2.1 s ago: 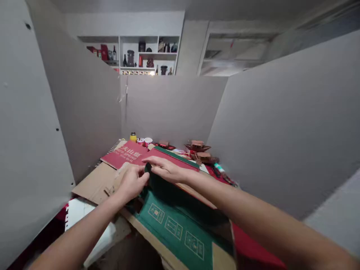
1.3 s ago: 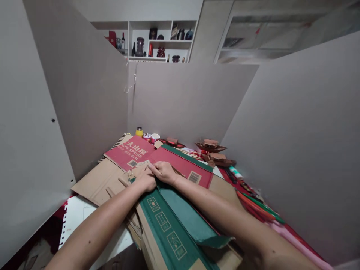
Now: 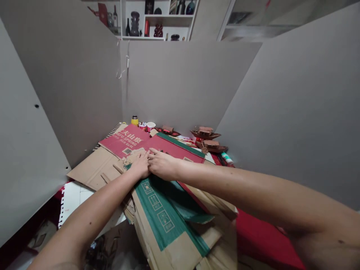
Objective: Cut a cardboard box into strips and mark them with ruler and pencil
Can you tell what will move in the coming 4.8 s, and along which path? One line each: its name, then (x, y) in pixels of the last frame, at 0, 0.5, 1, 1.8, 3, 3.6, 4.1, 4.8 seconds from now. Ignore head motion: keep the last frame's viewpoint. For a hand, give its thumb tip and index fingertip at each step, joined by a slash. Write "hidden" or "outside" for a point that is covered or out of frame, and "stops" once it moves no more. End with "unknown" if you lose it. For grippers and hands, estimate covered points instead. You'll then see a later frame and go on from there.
green and brown torn cardboard piece: (174, 218) (178, 220) (178, 229) (177, 221) (180, 214) (175, 199) (177, 199) (189, 175)
peeled cardboard strip: (188, 202) (194, 216) (195, 220) (195, 216) (195, 224) (171, 196) (174, 203) (175, 194)
left hand: (152, 166)/(154, 156) (162, 176)/(164, 162) (167, 171)/(164, 161) (168, 164)/(170, 154) (176, 162)/(172, 151) (166, 154)/(167, 150) (167, 160)/(166, 152) (170, 161)/(167, 152)
right hand: (154, 171)/(153, 171) (166, 178)/(164, 179) (176, 176)/(181, 181) (156, 178)/(165, 175) (167, 182)/(177, 178) (163, 164)/(167, 166) (164, 171)/(167, 172) (163, 208)/(173, 194)

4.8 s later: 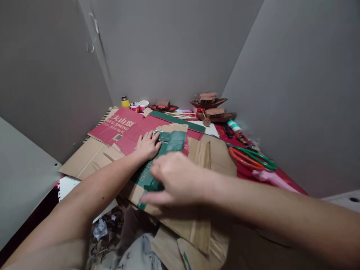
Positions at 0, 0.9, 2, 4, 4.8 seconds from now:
green and brown torn cardboard piece: (183, 154) (177, 168) (187, 189) (178, 192) (170, 190)
peeled cardboard strip: (157, 180) (162, 192) hidden hidden (193, 195)
left hand: (161, 143)/(158, 133) (164, 148)/(163, 140) (164, 150)/(165, 141) (166, 150)/(166, 141) (166, 147)/(167, 140)
right hand: (142, 198)/(158, 179) (161, 191)/(174, 204) unknown

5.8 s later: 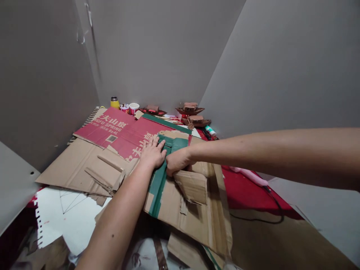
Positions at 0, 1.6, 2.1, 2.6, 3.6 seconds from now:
green and brown torn cardboard piece: (177, 197) (175, 191) (176, 188) (161, 102) (132, 162)
peeled cardboard strip: (192, 187) hidden hidden (332, 178) hidden
left hand: (166, 150)/(164, 141) (169, 150)/(161, 139) (177, 146)/(167, 144) (131, 35)/(119, 42) (112, 129)/(119, 131)

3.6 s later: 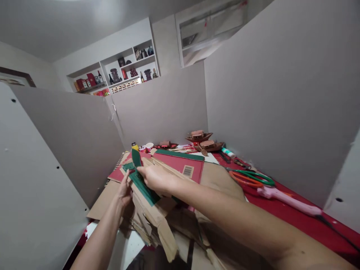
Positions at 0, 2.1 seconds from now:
green and brown torn cardboard piece: (149, 195) (90, 153)
large red Nongfu Spring cardboard box: (183, 169) (169, 184)
left hand: (133, 170)/(138, 171) (89, 140)/(86, 125)
right hand: (145, 181)/(136, 175) (194, 156)/(199, 155)

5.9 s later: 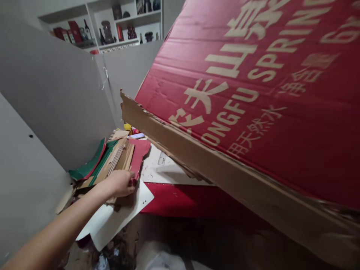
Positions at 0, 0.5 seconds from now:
green and brown torn cardboard piece: (110, 165) (104, 204)
left hand: (132, 189)/(133, 183) (216, 159)/(200, 151)

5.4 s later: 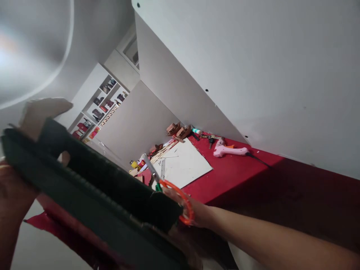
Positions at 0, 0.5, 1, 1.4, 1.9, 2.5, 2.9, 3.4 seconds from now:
large red Nongfu Spring cardboard box: hidden (123, 222) (135, 212) (137, 218) (135, 212) (139, 210) (141, 210) (144, 209)
scissors with orange and green handles: hidden (193, 179) (227, 190) (256, 199) (219, 197) (220, 198) (224, 213) (225, 217)

